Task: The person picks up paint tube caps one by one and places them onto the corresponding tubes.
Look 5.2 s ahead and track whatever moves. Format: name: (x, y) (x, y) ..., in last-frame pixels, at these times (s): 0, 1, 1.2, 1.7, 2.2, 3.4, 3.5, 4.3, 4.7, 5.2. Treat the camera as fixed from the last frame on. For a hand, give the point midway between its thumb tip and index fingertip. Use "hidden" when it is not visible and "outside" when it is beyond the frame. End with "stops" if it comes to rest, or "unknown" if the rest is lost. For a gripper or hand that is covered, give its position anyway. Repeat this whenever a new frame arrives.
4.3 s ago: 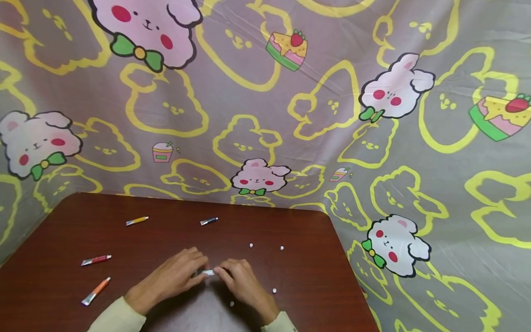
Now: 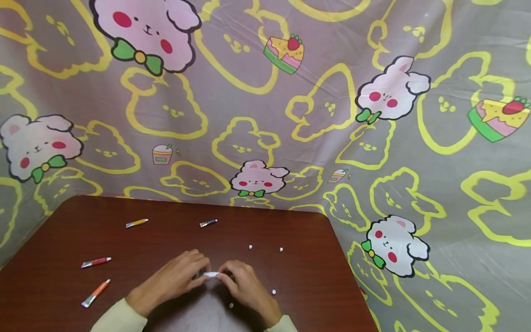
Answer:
white paint tube: (208, 275) (206, 278) (205, 279) (201, 287) (195, 291) (193, 291) stops
small white cap: (217, 275) (216, 278) (214, 280) (209, 287) (202, 292) stops
left hand: (208, 277) (206, 280) (205, 282) (200, 287) (193, 293) (193, 294) (194, 292) (179, 289) (167, 289) (147, 291)
right hand: (216, 277) (215, 283) (217, 284) (221, 288) (222, 291) (227, 304) (227, 305) (229, 305) (231, 304) (232, 301)

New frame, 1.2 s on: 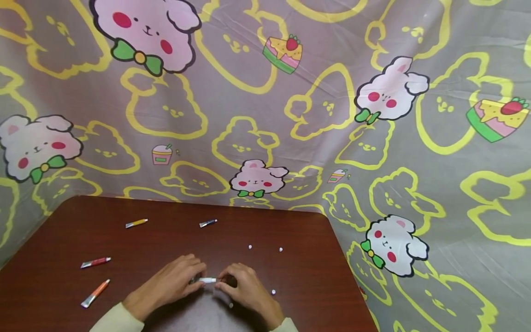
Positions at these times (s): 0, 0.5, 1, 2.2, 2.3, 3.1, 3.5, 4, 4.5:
white paint tube: (205, 279) (200, 287) (194, 291) (193, 291) stops
small white cap: (213, 280) (209, 287) (202, 292) stops
small white cap: (231, 305) (231, 305) (231, 305) hidden hidden (232, 302) (233, 299) (234, 296) (235, 293)
left hand: (204, 282) (199, 287) (192, 293) (193, 294) (194, 292) (178, 289) (167, 289) (146, 291) (130, 291)
right hand: (216, 284) (220, 288) (221, 291) (227, 304) (227, 305) (228, 305) (230, 304) (231, 301) (234, 297)

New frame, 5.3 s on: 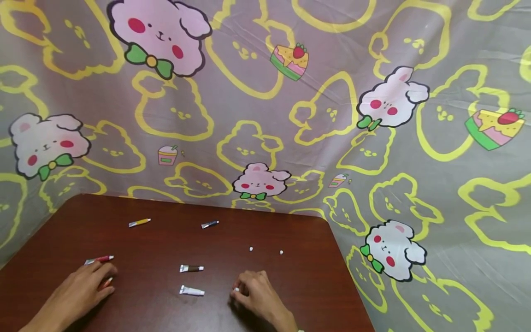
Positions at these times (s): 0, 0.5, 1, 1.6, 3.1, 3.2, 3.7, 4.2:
orange paint tube: (106, 283) (105, 284) (106, 282) (119, 279) (154, 279) (156, 279) (169, 277) (182, 279)
left hand: (114, 283) (105, 285) (103, 285) (119, 283) (154, 283) (156, 283) (169, 281) (182, 282)

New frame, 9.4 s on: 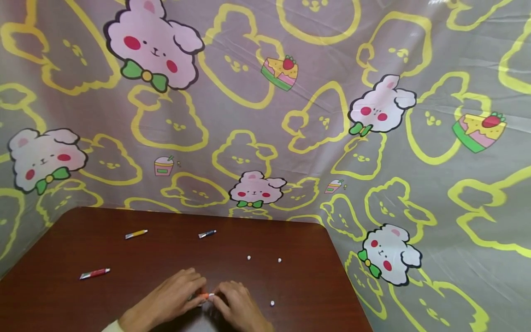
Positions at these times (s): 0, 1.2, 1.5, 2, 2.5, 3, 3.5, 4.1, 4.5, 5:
orange paint tube: (203, 296) (204, 295) (205, 295) (205, 297) (207, 295) (208, 293) (199, 289) (185, 278) (178, 275) (173, 272)
small white cap: (212, 295) (211, 296) (212, 295) (213, 296) (214, 293) (216, 293) (209, 287) (193, 276) (187, 274) (181, 270)
left hand: (205, 298) (204, 297) (205, 297) (206, 299) (207, 298) (205, 296) (199, 289) (182, 282) (177, 279) (171, 277)
right hand: (210, 298) (211, 298) (211, 298) (212, 299) (213, 296) (216, 295) (221, 294) (228, 295) (233, 296) (238, 296)

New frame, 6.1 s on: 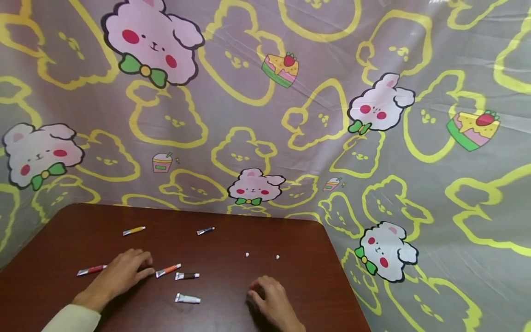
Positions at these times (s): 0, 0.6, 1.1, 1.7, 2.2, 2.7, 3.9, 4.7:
red paint tube: (91, 270) (91, 270) (91, 270) (91, 270) (91, 270) (98, 268) (109, 266) (128, 264)
left hand: (152, 271) (136, 269) (128, 268) (116, 266) (106, 268) (97, 272) (109, 270) (130, 270)
right hand: (249, 293) (261, 291) (267, 295) (267, 301) (268, 300) (268, 301) (268, 297) (267, 296)

